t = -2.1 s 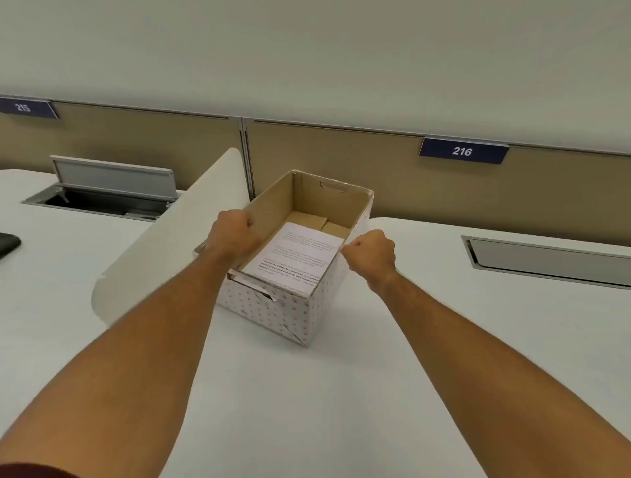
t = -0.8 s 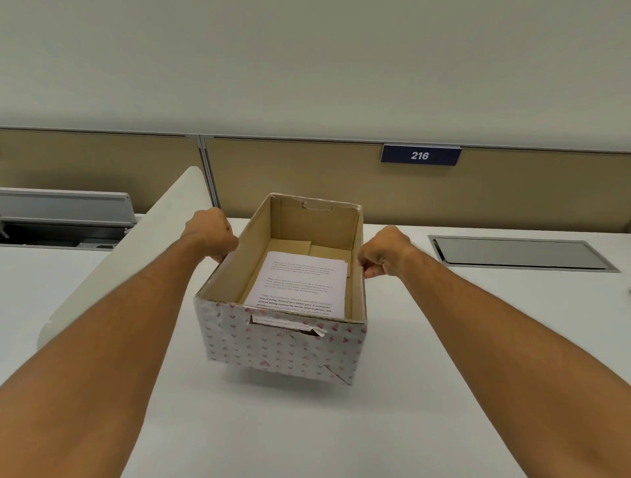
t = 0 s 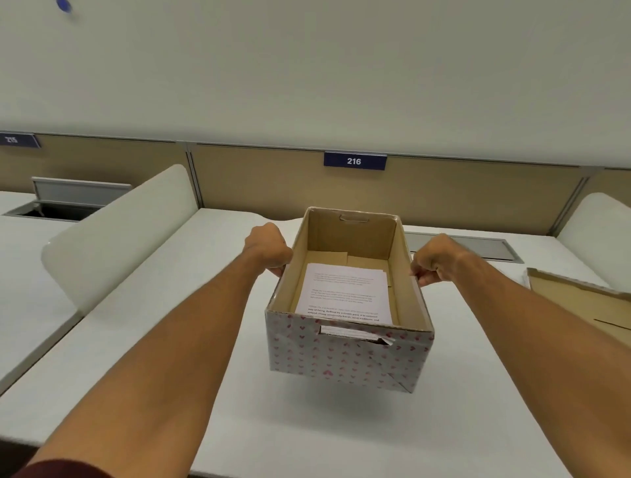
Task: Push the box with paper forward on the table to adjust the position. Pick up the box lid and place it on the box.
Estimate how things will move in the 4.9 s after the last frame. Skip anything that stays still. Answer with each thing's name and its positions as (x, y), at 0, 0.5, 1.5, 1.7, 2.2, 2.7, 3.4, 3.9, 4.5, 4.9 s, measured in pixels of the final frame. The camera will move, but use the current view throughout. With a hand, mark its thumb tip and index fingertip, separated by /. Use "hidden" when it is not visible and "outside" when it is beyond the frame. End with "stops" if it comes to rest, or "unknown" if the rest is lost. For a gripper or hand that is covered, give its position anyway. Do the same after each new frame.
heart-patterned cardboard box with paper inside: (349, 300) (392, 319) (384, 305) stops
heart-patterned box lid: (590, 306) (590, 306) (590, 306) (590, 306) (590, 306) (590, 306) (606, 351) (609, 339) (600, 279) (593, 270)
left hand: (293, 258)/(286, 258) (327, 277)/(319, 279) (328, 276)/(320, 279) (381, 271)/(364, 264) (506, 302)/(479, 257) (561, 320)/(532, 276) (526, 322)/(495, 289) (517, 305)/(501, 294) (546, 291)/(535, 298) (546, 286)/(551, 297)
right hand: (418, 271)/(418, 272) (454, 288)/(459, 289) (449, 281)/(455, 288) (442, 284)/(461, 265) (519, 314)/(559, 283) (567, 323)/(596, 301) (542, 324)/(558, 326) (573, 301)/(588, 302) outside outside

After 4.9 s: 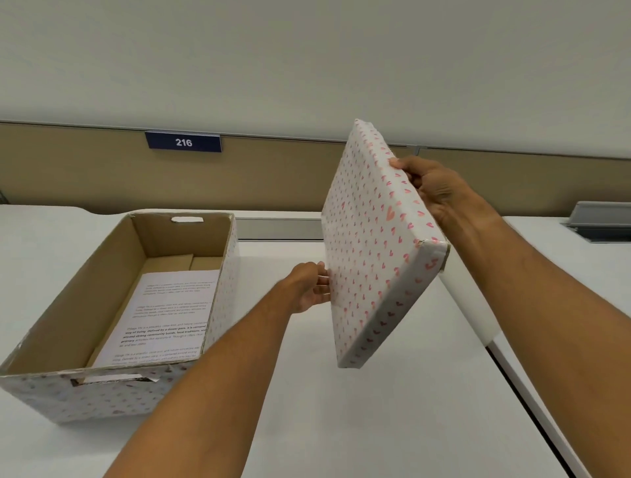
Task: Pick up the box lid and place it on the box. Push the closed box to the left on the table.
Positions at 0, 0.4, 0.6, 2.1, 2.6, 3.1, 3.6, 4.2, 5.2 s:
heart-patterned cardboard box with paper inside: (138, 315) (138, 315) (138, 315) (138, 315) (138, 315) (138, 315) (138, 315) (124, 398) (128, 392)
heart-patterned box lid: (378, 246) (372, 246) (371, 248) (147, 262) (148, 279) (149, 284) (148, 288) (144, 289) (140, 282)
left hand: (322, 268)/(332, 277) (290, 256)/(298, 257) (285, 244)/(291, 245) (65, 238)/(64, 238) (77, 256)/(72, 260) (79, 261)/(75, 264) (83, 270)/(81, 272) (79, 278)/(73, 278) (72, 268)/(70, 269)
right hand: (389, 165)/(387, 169) (420, 198)/(417, 196) (430, 215)/(422, 217) (217, 232)/(235, 238) (208, 258)/(227, 262) (209, 263)/(225, 270) (210, 272)/(222, 272) (210, 273)/(219, 275) (210, 260)/(215, 262)

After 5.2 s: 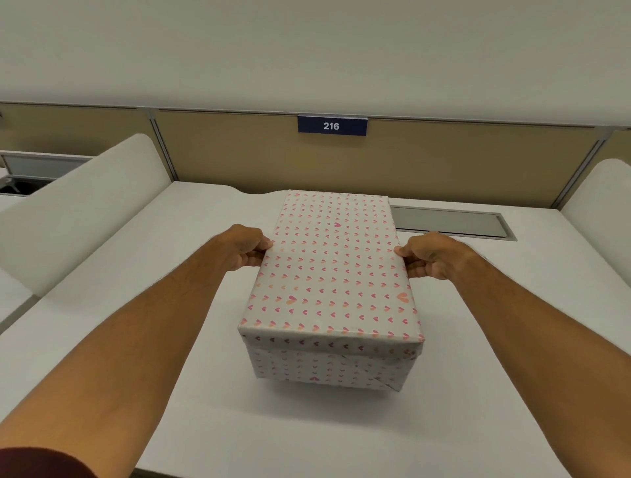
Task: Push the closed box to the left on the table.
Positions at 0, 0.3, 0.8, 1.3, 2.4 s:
heart-patterned cardboard box with paper inside: (329, 370) (310, 356) (224, 319) (152, 272) (129, 252)
heart-patterned box lid: (334, 267) (313, 253) (233, 233) (174, 204) (152, 194)
left hand: (272, 247)/(270, 248) (242, 235)/(243, 235) (169, 219)/(173, 219) (123, 189)/(124, 191) (109, 177)/(114, 180)
right hand: (391, 252)/(397, 255) (368, 233)/(372, 237) (288, 213)/(291, 215) (219, 192)/(219, 192) (189, 180)/(197, 182)

